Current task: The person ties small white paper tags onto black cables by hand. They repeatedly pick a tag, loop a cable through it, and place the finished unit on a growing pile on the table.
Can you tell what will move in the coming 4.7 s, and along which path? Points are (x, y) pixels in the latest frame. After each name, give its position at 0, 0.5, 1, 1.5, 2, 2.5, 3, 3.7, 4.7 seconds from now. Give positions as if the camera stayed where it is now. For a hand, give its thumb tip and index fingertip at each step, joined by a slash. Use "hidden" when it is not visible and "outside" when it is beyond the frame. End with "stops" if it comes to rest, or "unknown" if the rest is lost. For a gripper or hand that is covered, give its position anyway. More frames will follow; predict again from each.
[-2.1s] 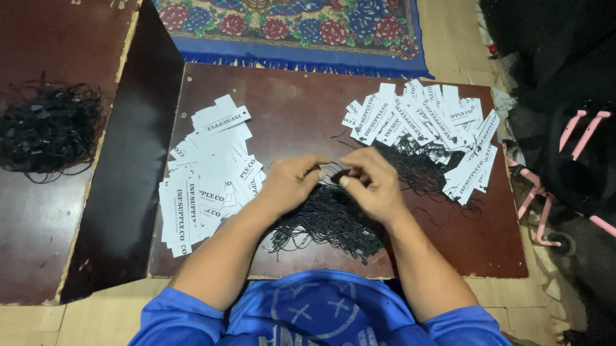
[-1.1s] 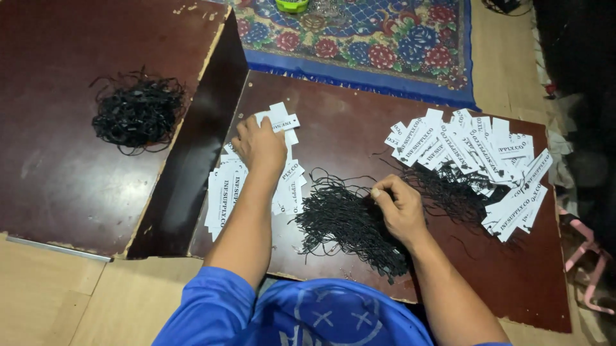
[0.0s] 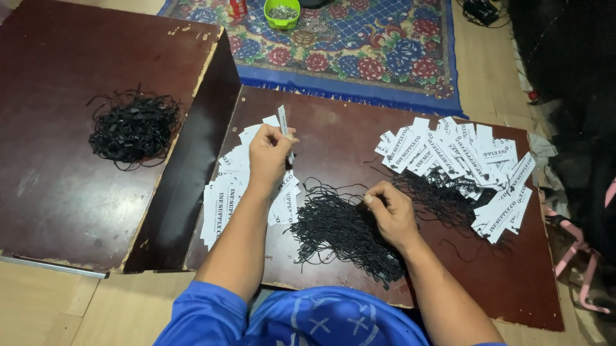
white printed paper tag: (285, 131) (303, 142) (322, 159) (356, 202) (353, 206) (353, 203) (356, 205) (355, 213) (349, 221)
left hand: (294, 140)/(284, 141) (310, 147)/(300, 128) (329, 167)/(323, 129) (360, 210)/(370, 178) (363, 202)/(373, 187) (361, 194)/(371, 184) (368, 201)/(374, 184) (362, 194)/(366, 193) (357, 195)/(356, 199)

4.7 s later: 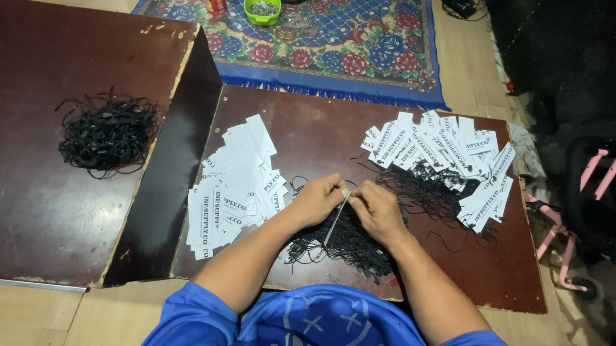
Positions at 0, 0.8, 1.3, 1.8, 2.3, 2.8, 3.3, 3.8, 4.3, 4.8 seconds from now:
white printed paper tag: (337, 218) (337, 220) (336, 221) (336, 222) (336, 222) (337, 225) (338, 223) (333, 212) (344, 195) (352, 170)
thin black cord: (348, 195) (349, 196) (348, 194) (348, 194) (347, 196) (346, 197) (346, 194) (345, 185) (346, 182) (339, 179)
left hand: (344, 191)/(343, 196) (345, 191)/(344, 196) (344, 191)/(344, 197) (344, 192)/(343, 198) (344, 192)/(343, 198) (344, 191)/(344, 199) (341, 189)/(344, 192) (332, 176)/(335, 179) (327, 168)/(327, 172) (313, 158)/(313, 160)
right hand: (350, 195)/(352, 198) (351, 196)/(352, 199) (350, 196)/(348, 187) (351, 200)/(346, 193) (350, 199)/(344, 194) (349, 201)/(345, 196) (350, 202)/(349, 198) (354, 198)/(356, 195) (360, 192)/(360, 193) (368, 185)/(368, 188)

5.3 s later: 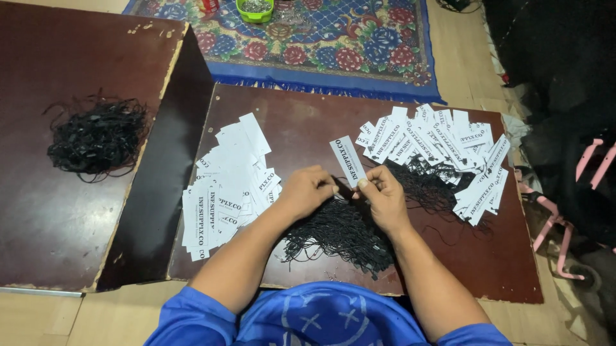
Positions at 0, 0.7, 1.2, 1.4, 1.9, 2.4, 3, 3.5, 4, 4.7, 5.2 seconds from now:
white printed paper tag: (348, 161) (368, 147) (377, 143) (399, 135) (433, 125) (428, 131) hidden hidden hidden hidden hidden
thin black cord: (346, 189) (357, 183) (380, 182) (397, 170) (417, 160) (411, 163) hidden hidden hidden hidden hidden
left hand: (336, 188)/(334, 188) (318, 167)/(314, 171) (317, 163)/(315, 168) (318, 162)/(315, 167) (314, 160)/(312, 161) (310, 159)/(309, 159) (316, 166)/(318, 166) (329, 181)/(328, 177) (333, 186)/(338, 174) (333, 190)/(339, 180) (332, 190)/(338, 181)
right hand: (361, 181)/(363, 181) (374, 172)/(377, 173) (390, 168)/(392, 161) (400, 166)/(405, 153) (416, 160)/(422, 145) (409, 163)/(413, 150) (379, 172)/(378, 169) (353, 194)/(360, 193) (358, 187)/(360, 187) (357, 202)/(365, 202) (351, 196)/(358, 193)

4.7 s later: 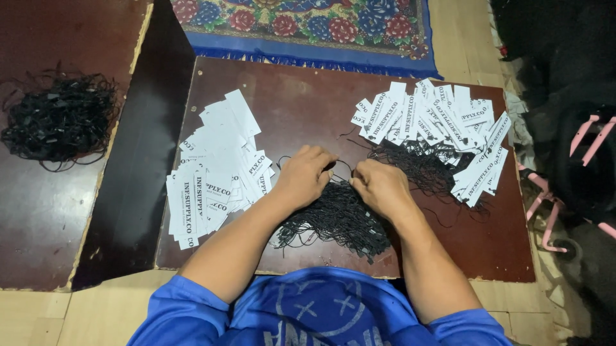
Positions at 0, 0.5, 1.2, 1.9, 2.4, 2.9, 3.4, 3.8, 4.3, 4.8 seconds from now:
thin black cord: (343, 166) (340, 165) (339, 163) (348, 164) (351, 157) (337, 143) (342, 175) (341, 174) (336, 171) (337, 171)
left hand: (329, 172)/(335, 160) (327, 172)/(334, 161) (329, 172)/(334, 161) (339, 177)/(343, 158) (325, 164)/(325, 162) (294, 136)/(293, 136) (340, 181)/(337, 170) (337, 178)/(339, 174) (334, 175)/(343, 159) (260, 125)/(240, 115)
right hand: (354, 183)/(362, 183) (348, 178)/(355, 174) (345, 176)/(349, 172) (359, 163)/(359, 167) (397, 149)/(396, 149) (390, 154)/(387, 145) (337, 188)/(336, 161) (344, 174)/(343, 181) (337, 180)/(338, 181) (344, 173)/(342, 178)

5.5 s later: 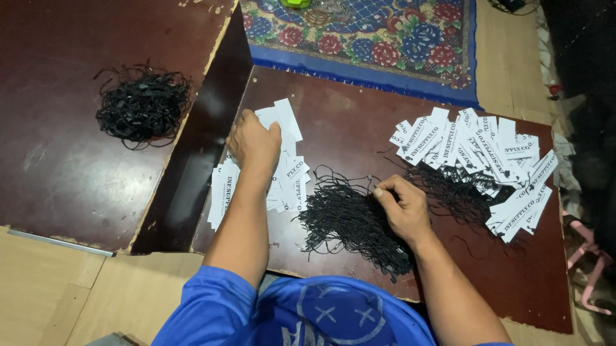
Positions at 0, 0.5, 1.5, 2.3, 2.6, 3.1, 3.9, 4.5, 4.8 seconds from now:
white printed paper tag: (262, 119) (262, 101) (308, 145) (362, 195) (364, 206) (356, 204) (378, 171) (433, 145) (452, 140)
thin black cord: (372, 185) (372, 185) (371, 185) (380, 185) (380, 184) (374, 185) (366, 180) (404, 179) (428, 175)
left hand: (273, 125)/(248, 117) (258, 102)/(263, 96) (303, 121)/(314, 118) (371, 183)/(378, 175) (372, 179)/(380, 178) (369, 182)/(371, 188) (341, 149)/(341, 152) (346, 168)/(339, 170) (341, 156)/(335, 152)
right hand: (377, 187)/(376, 193) (376, 187)/(376, 193) (376, 188)/(375, 192) (382, 184)/(381, 188) (382, 185)/(380, 190) (376, 191)/(378, 183) (393, 184)/(394, 181) (424, 170)/(421, 172) (441, 169)/(453, 164)

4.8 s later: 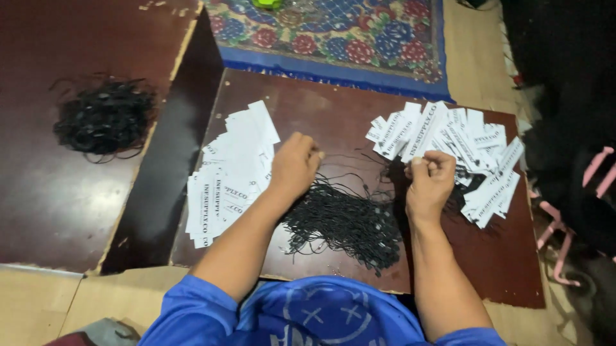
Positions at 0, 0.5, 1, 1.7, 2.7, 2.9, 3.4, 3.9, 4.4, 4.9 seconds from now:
white printed paper tag: (426, 133) (445, 131) (426, 129) (382, 126) (393, 130) hidden hidden hidden hidden hidden
thin black cord: (406, 168) (421, 155) (405, 157) (366, 167) hidden hidden hidden hidden hidden hidden
thin black cord: hidden hidden hidden hidden hidden (362, 187) (364, 190) (361, 191) (359, 192) (382, 186)
left hand: (320, 155)/(314, 151) (323, 155)/(318, 149) (324, 159)/(321, 152) (349, 180)/(355, 148) (347, 183)/(352, 171) (350, 194)/(354, 183) (359, 196)/(359, 194) (359, 195)/(359, 195) (359, 194)/(359, 188) (356, 192)/(355, 193)
right hand: (418, 162)/(429, 155) (422, 155)/(426, 144) (407, 158)/(411, 145) (389, 175)/(383, 151) (364, 192)/(372, 189) (368, 190)/(373, 185) (369, 184)/(370, 184) (362, 197)/(361, 195) (360, 204)/(361, 192) (412, 186)/(407, 179)

